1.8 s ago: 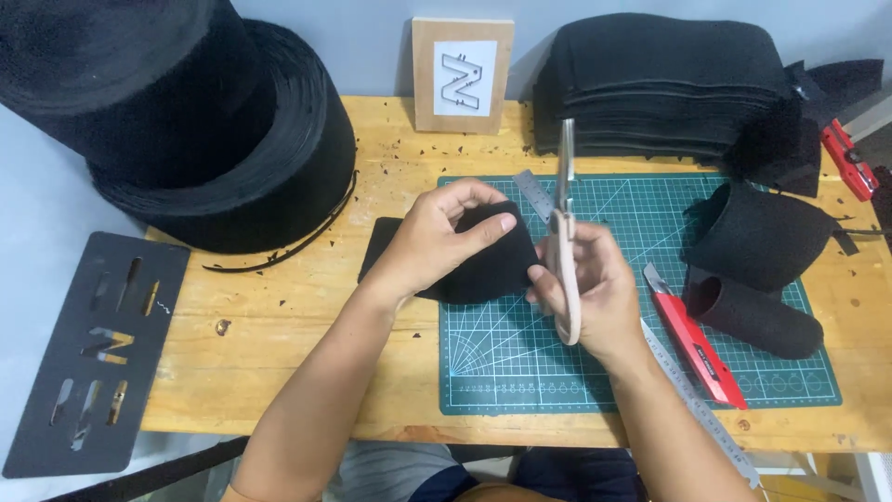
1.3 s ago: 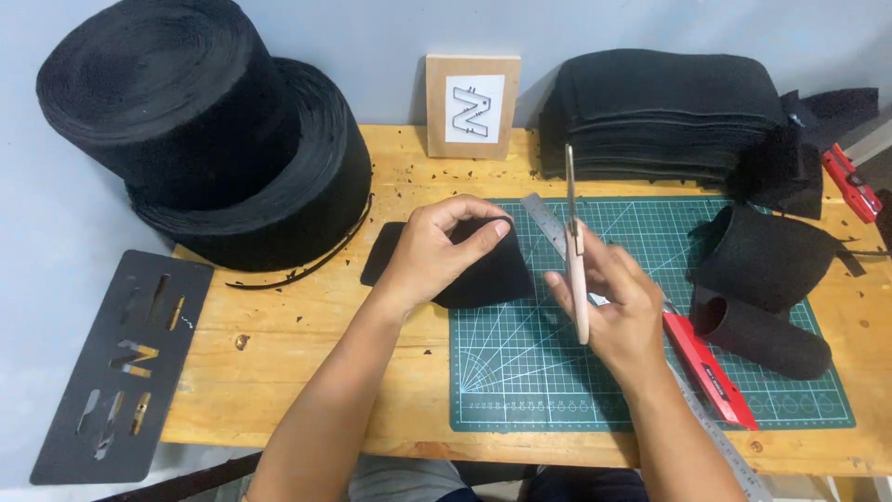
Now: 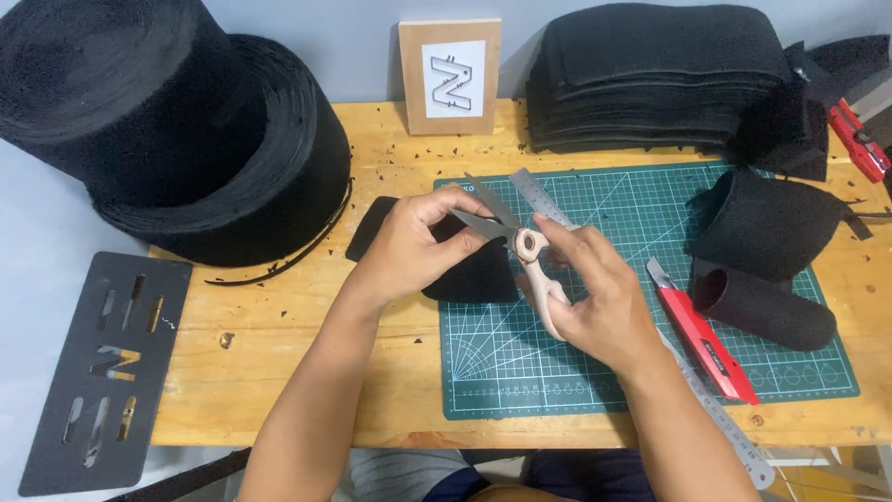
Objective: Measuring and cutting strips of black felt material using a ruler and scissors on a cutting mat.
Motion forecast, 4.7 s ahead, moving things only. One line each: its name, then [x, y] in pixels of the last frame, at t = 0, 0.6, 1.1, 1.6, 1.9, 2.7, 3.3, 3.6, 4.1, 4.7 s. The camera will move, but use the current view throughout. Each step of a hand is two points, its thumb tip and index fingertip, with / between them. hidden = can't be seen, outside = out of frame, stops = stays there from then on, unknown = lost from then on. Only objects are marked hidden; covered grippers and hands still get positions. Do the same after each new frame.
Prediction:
scissors with beige handles: [527, 245] [527, 245] [526, 245] [525, 246] [526, 247] [582, 214] [577, 211] [572, 214] [555, 221] [528, 240]
flat black felt strip: [471, 276] [470, 276] [469, 277] [468, 278] [466, 279] [477, 276] [481, 344] [493, 333] [497, 309] [498, 316]
left hand: [488, 238]/[495, 218] [493, 233]/[498, 219] [494, 230]/[498, 218] [498, 232]/[503, 219] [501, 235]/[503, 221] [487, 214]/[485, 197] [520, 257]/[525, 242] [512, 242]/[513, 226] [498, 205]/[501, 199] [497, 214]/[499, 198]
right hand: [526, 281]/[535, 219] [530, 280]/[535, 224] [524, 281]/[531, 224] [521, 284]/[525, 228] [519, 285]/[526, 228] [541, 264]/[566, 220] [536, 259]/[563, 209] [535, 263]/[557, 216] [529, 266]/[553, 215] [515, 276]/[544, 216]

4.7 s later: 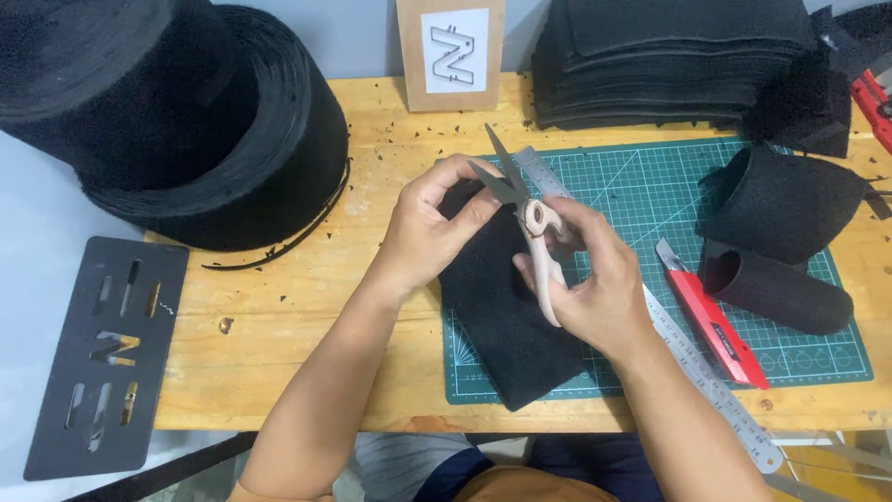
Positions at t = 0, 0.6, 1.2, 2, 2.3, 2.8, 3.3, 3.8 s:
flat black felt strip: [502, 300] [502, 299] [498, 297] [497, 303] [496, 304] [494, 305] [480, 308] [477, 312]
left hand: [501, 194]/[503, 177] [499, 199]/[499, 179] [500, 207]/[499, 187] [510, 207]/[508, 192] [511, 210]/[509, 192] [508, 208]/[508, 193] [501, 200]/[501, 193] [501, 196]/[500, 195]
right hand: [520, 258]/[551, 195] [523, 258]/[551, 199] [526, 255]/[552, 203] [518, 260]/[544, 205] [516, 262]/[542, 207] [515, 265]/[541, 208] [533, 267]/[530, 231] [522, 285]/[516, 244]

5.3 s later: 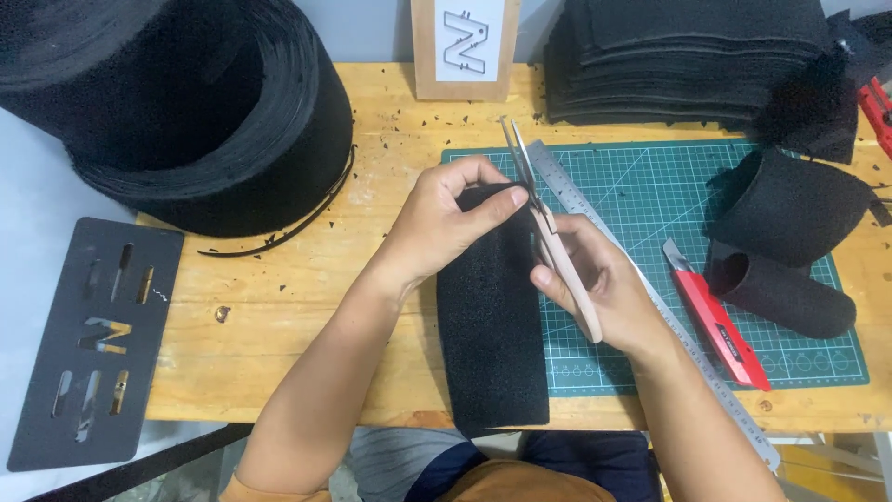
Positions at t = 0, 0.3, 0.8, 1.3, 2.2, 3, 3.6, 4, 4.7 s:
scissors with beige handles: [544, 223] [545, 223] [552, 221] [566, 223] [551, 233] [546, 233] [574, 213] [613, 187] [610, 187]
flat black felt strip: [492, 307] [493, 307] [488, 308] [470, 300] [451, 304] [451, 302] [476, 229] [493, 226] [488, 278]
left hand: [524, 194]/[519, 194] [524, 193]/[521, 194] [523, 196]/[521, 194] [515, 201]/[520, 187] [507, 227]/[522, 208] [506, 224]/[520, 208] [425, 112]/[422, 97] [406, 113]/[357, 66] [552, 227]/[559, 210]
right hand: [533, 272]/[532, 229] [536, 269]/[534, 228] [540, 264]/[530, 240] [548, 273]/[562, 207] [542, 279]/[552, 213] [540, 273]/[553, 214] [550, 270]/[562, 210] [574, 244]/[596, 193] [558, 240]/[591, 190]

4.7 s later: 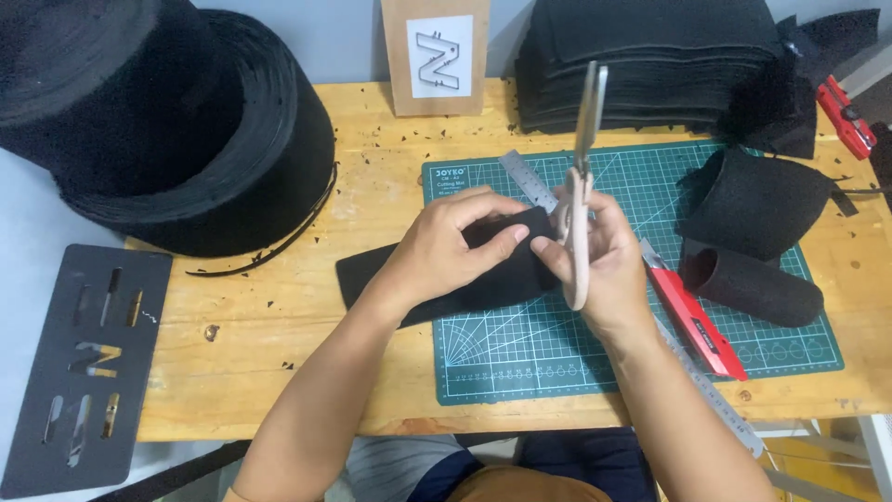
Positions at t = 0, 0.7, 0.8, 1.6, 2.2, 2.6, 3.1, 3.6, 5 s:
scissors with beige handles: [578, 191] [583, 186] [577, 188] [544, 203] [556, 205] [530, 230] [524, 235] stops
flat black felt strip: [467, 283] [474, 280] [474, 276] [470, 277] [452, 265] [440, 275] stops
left hand: [522, 231]/[529, 215] [515, 209]/[519, 195] [509, 201]/[515, 190] [502, 203]/[505, 196] [485, 191]/[490, 186] [485, 208]/[493, 199] [486, 229]/[502, 210] [483, 230]/[497, 206] [483, 225]/[491, 206]
right hand: [533, 243]/[561, 195] [532, 237]/[562, 194] [530, 241]/[559, 198] [503, 248]/[531, 199] [531, 253]/[546, 200] [520, 287]/[516, 228] [519, 273]/[533, 208] [521, 269]/[534, 209] [510, 266]/[527, 211]

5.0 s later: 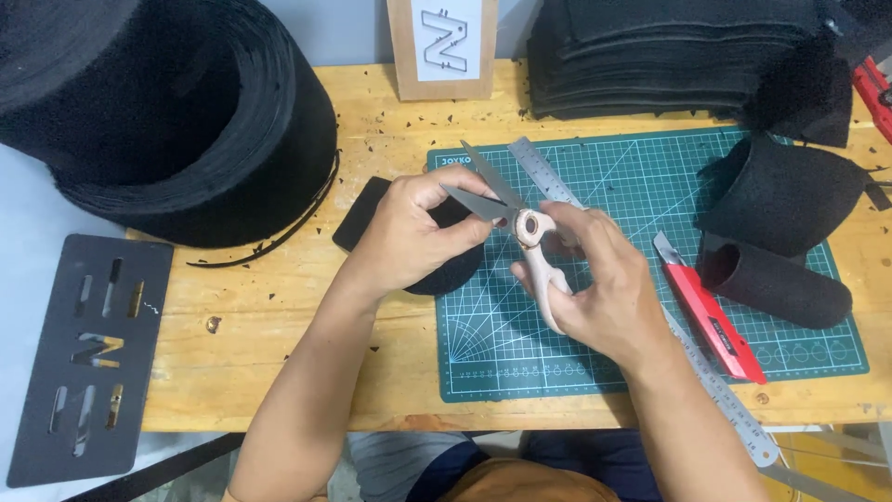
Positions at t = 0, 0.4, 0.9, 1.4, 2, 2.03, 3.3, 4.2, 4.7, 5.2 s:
scissors with beige handles: [530, 229] [528, 230] [526, 231] [528, 228] [569, 199] [571, 199] [594, 187] [544, 222] [539, 227] [536, 228]
flat black felt strip: [446, 272] [446, 273] [445, 274] [446, 274] [449, 271] [449, 271] [471, 244] [449, 266] [441, 271] [441, 271]
left hand: [490, 221]/[499, 202] [492, 222]/[499, 203] [496, 223]/[500, 203] [502, 217]/[509, 197] [501, 209]/[508, 199] [501, 207]/[507, 198] [496, 191]/[493, 171] [492, 196]/[504, 177] [497, 221]/[513, 197] [502, 225]/[512, 203]
right hand: [518, 265]/[538, 207] [513, 269]/[536, 209] [511, 271]/[534, 209] [513, 271]/[533, 212] [538, 248]/[556, 203] [539, 248]/[558, 203] [543, 239]/[577, 190] [530, 263]/[554, 197] [534, 262]/[553, 201] [537, 259]/[548, 207]

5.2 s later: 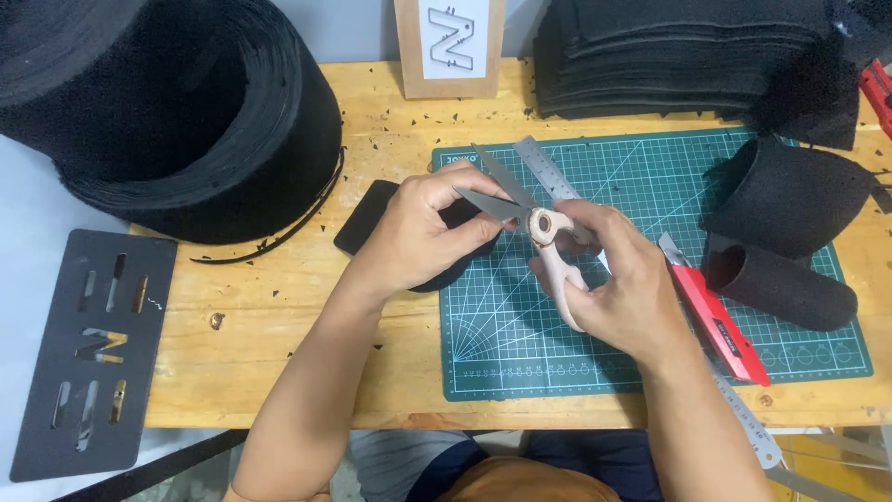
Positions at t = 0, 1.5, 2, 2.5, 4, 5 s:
scissors with beige handles: [542, 227] [595, 186] [664, 166] [651, 166] [585, 181] [561, 230]
flat black felt strip: [446, 269] [478, 248] [492, 295] [525, 303] [503, 318] [466, 317]
left hand: [508, 223]/[518, 202] [499, 186]/[497, 163] [503, 195]/[504, 177] [506, 217]/[499, 188] [531, 213]/[532, 209] [504, 219]/[508, 205]
right hand: [542, 258]/[554, 206] [543, 246]/[570, 196] [573, 224]/[622, 170] [572, 225]/[627, 175] [531, 235]/[567, 190] [555, 293]/[540, 242]

